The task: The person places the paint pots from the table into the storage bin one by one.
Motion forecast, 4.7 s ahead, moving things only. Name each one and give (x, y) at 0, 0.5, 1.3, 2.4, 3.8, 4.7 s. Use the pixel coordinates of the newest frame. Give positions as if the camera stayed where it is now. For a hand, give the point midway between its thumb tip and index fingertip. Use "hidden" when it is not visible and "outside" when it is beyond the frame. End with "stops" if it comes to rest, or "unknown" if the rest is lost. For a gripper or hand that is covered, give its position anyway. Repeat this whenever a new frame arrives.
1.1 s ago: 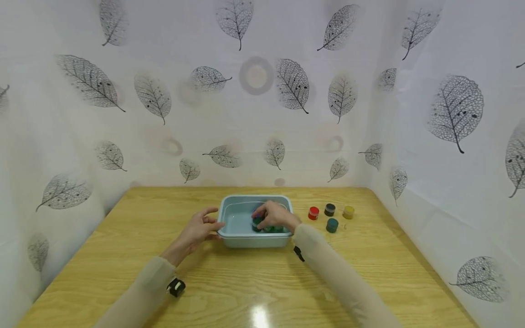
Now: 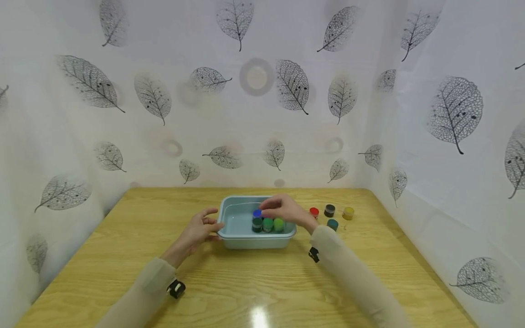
dark teal paint pot: (332, 224) (332, 224) (332, 224) (332, 224) (328, 224) (312, 219)
right hand: (260, 212) (278, 207) (308, 209) (330, 221) (327, 225) (310, 219)

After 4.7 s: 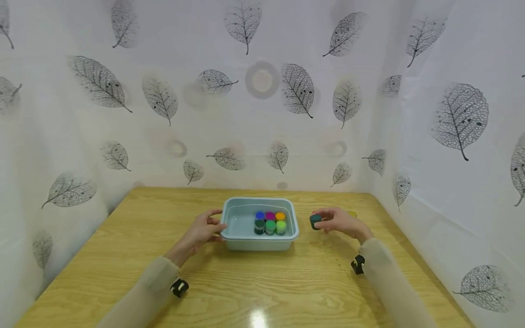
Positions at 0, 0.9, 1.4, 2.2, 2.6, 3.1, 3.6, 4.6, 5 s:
dark teal paint pot: (316, 221) (300, 214) (289, 213) (267, 215) (260, 215) (253, 216) stops
right hand: (313, 222) (296, 214) (286, 213) (263, 217) (256, 215) (249, 217) (246, 219) (250, 216) (252, 214)

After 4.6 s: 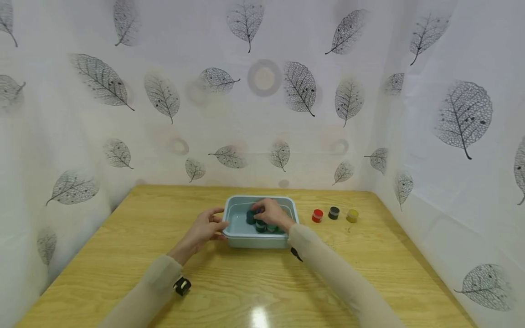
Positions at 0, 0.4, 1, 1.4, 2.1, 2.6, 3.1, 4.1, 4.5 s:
right hand: (252, 214) (254, 213) (265, 208) (275, 203) (299, 200) (312, 200) (315, 208) (312, 218) (309, 210)

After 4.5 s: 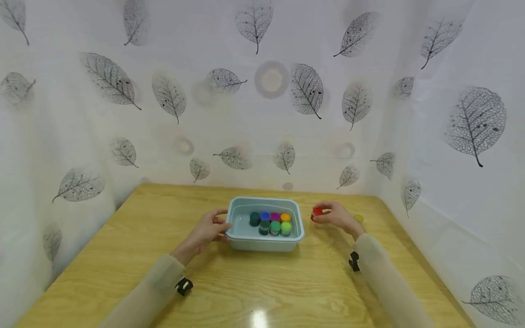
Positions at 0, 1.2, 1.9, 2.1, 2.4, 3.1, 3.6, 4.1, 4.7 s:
red paint pot: (317, 214) (290, 208) (272, 214) (269, 215) (264, 215) (254, 223) stops
right hand: (313, 214) (285, 209) (266, 217) (264, 217) (260, 216) (250, 225) stops

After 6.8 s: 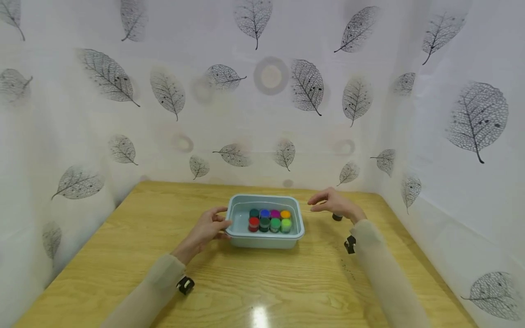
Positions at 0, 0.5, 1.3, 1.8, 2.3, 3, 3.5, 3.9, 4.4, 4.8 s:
ochre yellow paint pot: (357, 218) (357, 218) (357, 218) (357, 218) (355, 219) (350, 210) (332, 206) (317, 204) (298, 206) (285, 203)
right hand: (309, 207) (325, 208) (344, 214) (350, 217) (353, 216) (347, 208) (330, 203) (313, 203) (294, 205) (281, 202)

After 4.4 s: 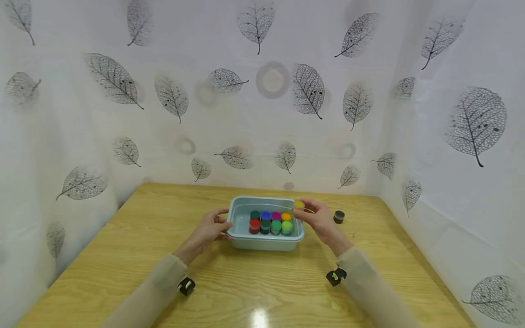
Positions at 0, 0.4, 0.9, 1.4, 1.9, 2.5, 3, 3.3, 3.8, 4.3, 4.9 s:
ochre yellow paint pot: (299, 208) (285, 205) (269, 206) (258, 209) (248, 209) (245, 212) (246, 214) stops
right hand: (295, 207) (281, 204) (265, 205) (254, 208) (245, 209) (242, 211) (243, 213) (244, 214) (245, 213) (249, 210) (280, 204)

